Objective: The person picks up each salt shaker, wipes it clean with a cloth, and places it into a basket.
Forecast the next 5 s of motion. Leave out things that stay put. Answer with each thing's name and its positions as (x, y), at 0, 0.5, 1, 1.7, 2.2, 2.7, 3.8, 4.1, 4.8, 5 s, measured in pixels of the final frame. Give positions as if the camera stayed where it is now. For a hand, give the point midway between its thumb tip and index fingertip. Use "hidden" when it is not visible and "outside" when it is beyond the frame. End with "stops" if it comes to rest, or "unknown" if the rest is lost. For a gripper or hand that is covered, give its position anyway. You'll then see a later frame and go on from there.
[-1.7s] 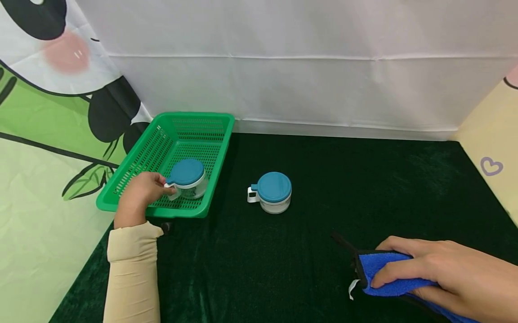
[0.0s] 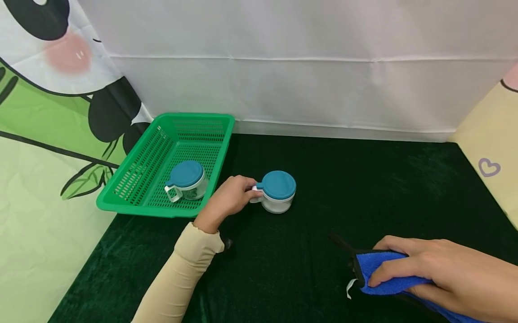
salt shaker with blue lid: (278, 191) (284, 187) (314, 163) (329, 154) (329, 153) (333, 154) (329, 150) (327, 146) (328, 154) (327, 147)
blue cleaning cloth: (400, 270) (399, 263) (383, 187) (364, 175) (360, 182) (367, 177) (361, 176) (351, 191) (359, 170) (342, 185)
left hand: (255, 193) (265, 180) (285, 157) (297, 149) (298, 150) (301, 149) (302, 146) (299, 144) (304, 150) (299, 146)

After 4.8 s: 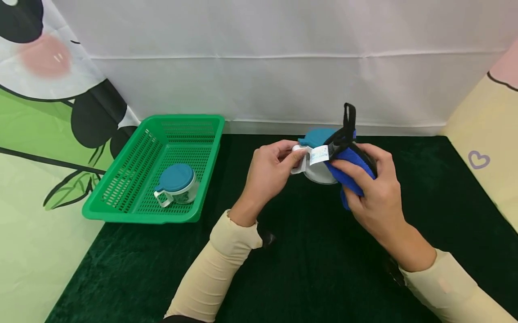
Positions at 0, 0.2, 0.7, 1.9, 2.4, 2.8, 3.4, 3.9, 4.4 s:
salt shaker with blue lid: (321, 153) (320, 146) (320, 146) (321, 151) (322, 147) (328, 155) (325, 157) (332, 180) (335, 187)
blue cleaning cloth: (352, 169) (336, 185) (329, 184) (335, 167) (355, 171) (361, 178) (355, 187) (373, 186) (377, 188)
left hand: (296, 150) (291, 146) (291, 146) (295, 147) (290, 143) (292, 153) (288, 157) (294, 175) (296, 180)
right hand: (329, 171) (317, 188) (312, 194) (315, 174) (339, 161) (351, 148) (344, 151) (341, 153) (336, 159)

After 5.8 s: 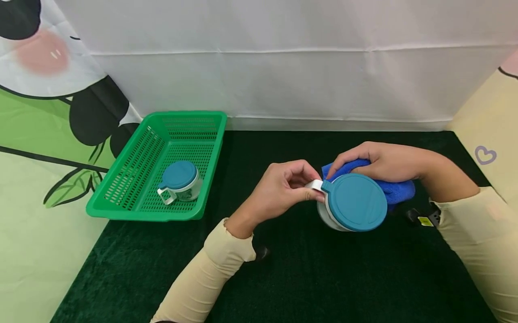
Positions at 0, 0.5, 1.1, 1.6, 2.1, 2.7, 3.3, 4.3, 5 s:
salt shaker with blue lid: (353, 203) (350, 201) (353, 200) (346, 186) (328, 149) (315, 139) (333, 162) (337, 166) (322, 165)
blue cleaning cloth: (384, 186) (382, 186) (384, 184) (390, 170) (365, 172) (354, 182) (372, 166) (378, 157) (338, 152)
left hand: (314, 189) (312, 187) (314, 186) (306, 175) (289, 151) (279, 142) (296, 163) (302, 166) (295, 156)
right hand: (330, 174) (329, 174) (330, 173) (351, 148) (357, 155) (341, 174) (361, 137) (338, 128) (320, 161)

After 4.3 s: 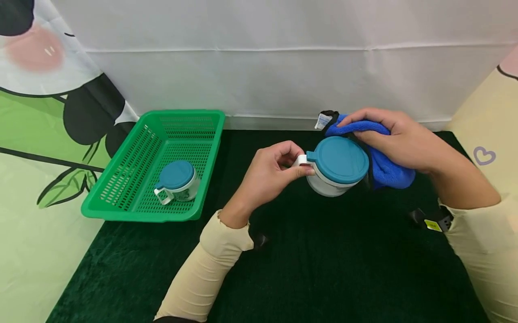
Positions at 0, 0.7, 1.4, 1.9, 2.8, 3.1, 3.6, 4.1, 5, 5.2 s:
salt shaker with blue lid: (338, 166) (321, 165) (340, 166) (328, 164) (325, 159) (328, 162) (332, 164) (331, 160) (310, 145) (300, 139)
blue cleaning cloth: (379, 156) (339, 151) (380, 156) (341, 146) (360, 151) (354, 145) (354, 143) (362, 143) (357, 203) (363, 207)
left hand: (302, 165) (295, 156) (301, 163) (300, 158) (296, 155) (300, 154) (302, 158) (299, 158) (277, 145) (266, 138)
right hand: (338, 127) (320, 161) (345, 127) (323, 157) (329, 151) (329, 153) (328, 150) (332, 148) (325, 206) (332, 209)

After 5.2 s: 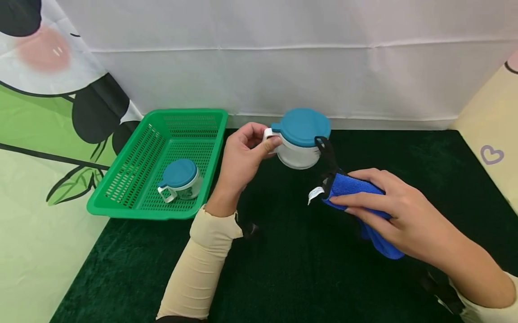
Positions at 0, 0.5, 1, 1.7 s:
salt shaker with blue lid: (302, 138) (238, 115) (185, 115) (175, 134)
blue cleaning cloth: (364, 206) (373, 209) (373, 208) (379, 208)
left hand: (268, 137) (206, 114) (157, 112) (152, 129)
right hand: (333, 208) (344, 209) (343, 206) (349, 205)

